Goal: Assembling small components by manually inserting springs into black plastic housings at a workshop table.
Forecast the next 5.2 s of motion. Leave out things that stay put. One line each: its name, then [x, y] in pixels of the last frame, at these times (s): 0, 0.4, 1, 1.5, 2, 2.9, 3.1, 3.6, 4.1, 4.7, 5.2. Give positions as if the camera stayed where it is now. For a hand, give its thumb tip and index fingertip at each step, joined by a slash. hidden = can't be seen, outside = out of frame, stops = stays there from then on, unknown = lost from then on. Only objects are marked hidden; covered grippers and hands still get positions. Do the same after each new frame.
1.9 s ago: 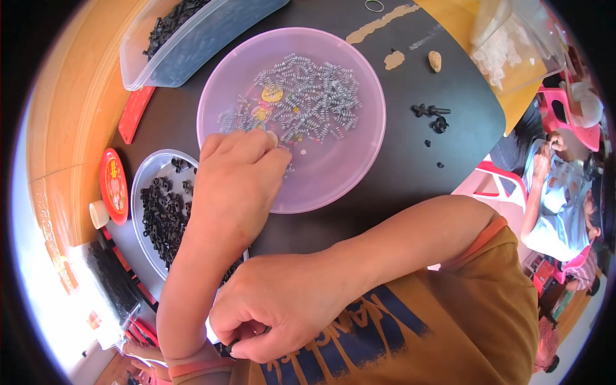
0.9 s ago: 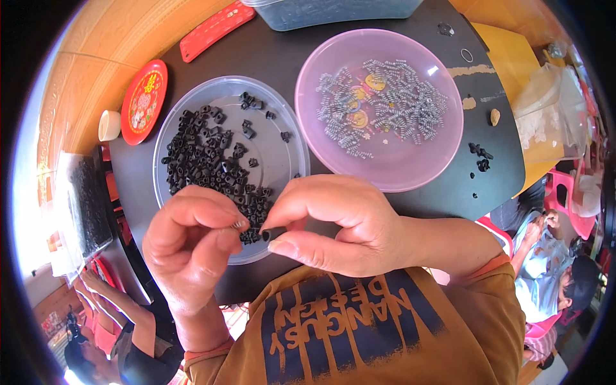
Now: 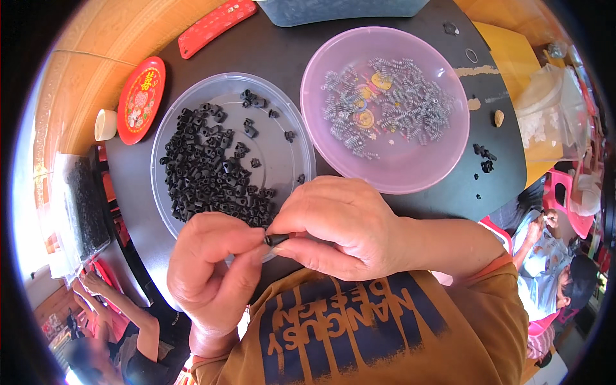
black plastic plunger insert: hidden hidden hidden [244, 214] [262, 231] [256, 237] [259, 241] [260, 239] [259, 246] [268, 240] [264, 236]
left hand: [259, 246]/[252, 237] [239, 162]/[243, 152] [257, 126]/[261, 114] [236, 211]/[237, 197] [249, 238]/[253, 220] [246, 241]/[246, 221] [248, 247]/[248, 230] [255, 242]/[251, 231] [254, 250]/[250, 236] [251, 246]/[259, 235] [252, 243]/[258, 229]
right hand: [284, 253]/[287, 232] [284, 259]/[279, 239] [280, 261]/[279, 245] [284, 256]/[280, 234] [285, 254]/[289, 237] [283, 252]/[278, 230] [281, 257]/[281, 234] [280, 255]/[286, 233] [279, 263]/[287, 242] [286, 256]/[286, 235] [280, 254]/[285, 225]

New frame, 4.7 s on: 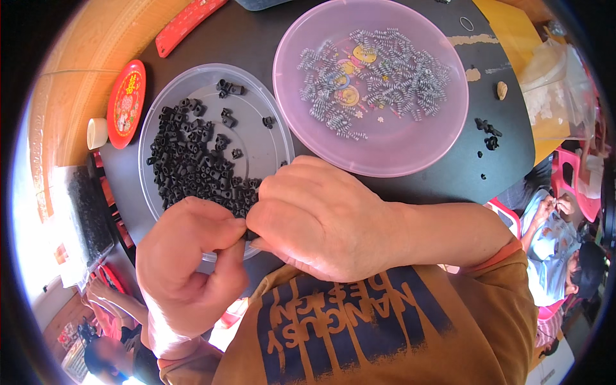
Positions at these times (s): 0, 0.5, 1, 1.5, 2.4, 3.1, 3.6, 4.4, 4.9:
black plastic plunger insert: [245, 235] [239, 231] [240, 241] [242, 232] [237, 245] [249, 242] [242, 242] [247, 244] [246, 235]
left hand: [231, 242]/[234, 231] [229, 239]/[230, 226] [225, 252]/[224, 237] [229, 239]/[227, 229] [227, 249]/[219, 239] [233, 242]/[234, 233] [231, 245]/[227, 231] [235, 250]/[235, 236] [238, 237]/[242, 220]
right hand: [269, 250]/[262, 229] [258, 250]/[257, 220] [257, 256]/[279, 234] [261, 248]/[269, 226] [261, 264]/[265, 239] [273, 252]/[285, 236] [267, 257]/[276, 235] [269, 259]/[282, 242] [269, 244]/[277, 226]

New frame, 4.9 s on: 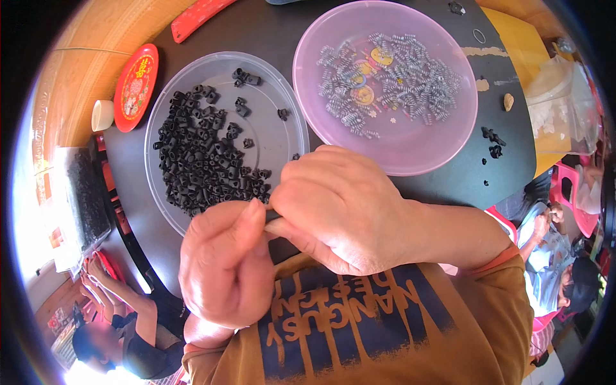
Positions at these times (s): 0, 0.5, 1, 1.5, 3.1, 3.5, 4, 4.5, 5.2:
black plastic housing: [272, 216] [272, 213] [275, 209] [261, 208] hidden hidden hidden hidden hidden
black plastic plunger insert: [257, 223] [257, 213] [264, 209] [257, 207] hidden hidden hidden hidden hidden
black plastic housing: [242, 107] [242, 107] [242, 107] [242, 107] [242, 107] [242, 107] [234, 128] [299, 193] [335, 323]
left hand: [247, 225]/[257, 207] [251, 229]/[248, 193] [256, 224]/[260, 182] [276, 213]/[257, 166] [249, 138]/[253, 120] [235, 127]/[236, 109] [225, 157]/[226, 140] [241, 226]/[237, 207] [359, 139]/[366, 126]
right hand: [280, 234]/[291, 215] [274, 230]/[304, 213] [276, 230]/[300, 211] [278, 213]/[274, 246] [279, 273]/[271, 252] [280, 269]/[276, 249] [278, 223]/[265, 199] [263, 233]/[267, 212] [292, 318]/[302, 298]

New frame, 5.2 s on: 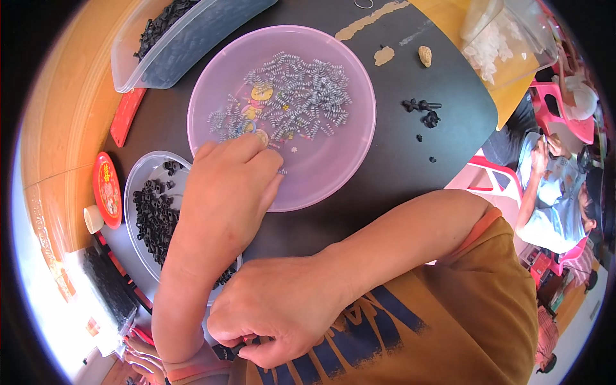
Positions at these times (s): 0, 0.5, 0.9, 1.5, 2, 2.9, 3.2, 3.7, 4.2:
black plastic housing: [227, 351] [231, 347] [234, 346] [232, 346] [229, 342] [217, 347] [218, 347] [192, 299] [194, 290]
small metal spring: hidden hidden hidden hidden hidden hidden hidden [154, 250] [192, 284]
left hand: [271, 179]/[270, 166] [241, 165]/[241, 154] [229, 146]/[231, 125] [277, 168]/[282, 158] [265, 164]/[269, 154] [266, 170]/[265, 160] [274, 160]/[267, 156] [143, 255]/[146, 246] [188, 291]/[182, 281]
right hand: [256, 346]/[255, 330] [255, 347]/[255, 329] [252, 350]/[250, 332] [251, 351]/[251, 334] [247, 351]/[243, 333] [241, 349]/[237, 329] [237, 343]/[229, 332] [215, 305]/[208, 291] [219, 293]/[208, 281]

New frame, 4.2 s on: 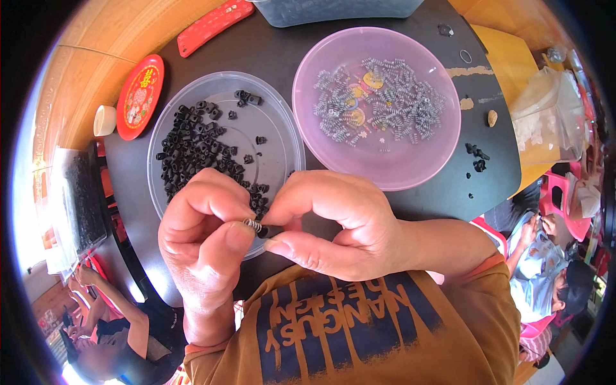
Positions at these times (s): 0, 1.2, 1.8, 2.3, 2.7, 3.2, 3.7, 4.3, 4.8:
small metal spring: [252, 225] [260, 233] [264, 232] hidden hidden hidden hidden hidden hidden
black plastic plunger insert: [261, 141] hidden [242, 201] [247, 222] [249, 226] [256, 232] [258, 225] [260, 218] [267, 219]
left hand: [245, 232]/[237, 218] [251, 149]/[255, 132] [236, 206]/[241, 191] [237, 226]/[243, 207] [238, 229]/[243, 214] [243, 234]/[250, 218] [250, 229]/[258, 213] [250, 223]/[254, 206] [250, 225]/[257, 213]
right hand: [277, 246]/[272, 227] [278, 243]/[277, 227] [278, 245]/[278, 227] [272, 243]/[276, 224] [271, 252]/[275, 234] [271, 251]/[277, 235] [274, 246]/[288, 231] [277, 239]/[291, 224] [290, 232]/[297, 223]

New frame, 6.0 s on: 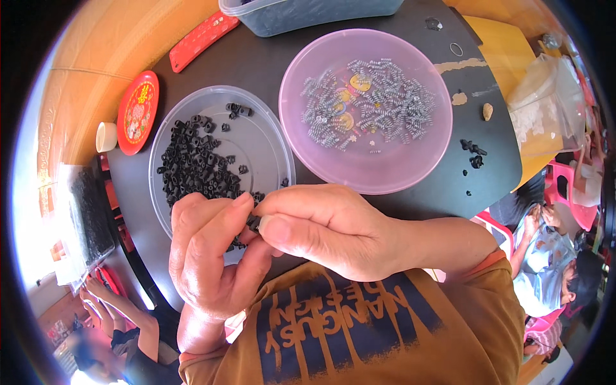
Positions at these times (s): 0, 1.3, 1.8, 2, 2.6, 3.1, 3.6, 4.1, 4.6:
left hand: [258, 228]/[245, 197] [231, 267]/[223, 260] [164, 342]/[188, 293] [169, 340]/[202, 289] [244, 323]/[249, 322] [199, 278]/[199, 264] [207, 268]/[210, 253] [200, 261]/[202, 247] [199, 262]/[201, 246]
right hand: [268, 233]/[274, 243] outside outside outside outside [283, 319]/[291, 313] [284, 319]/[295, 304] [291, 297]/[295, 289] [408, 258]/[402, 265]

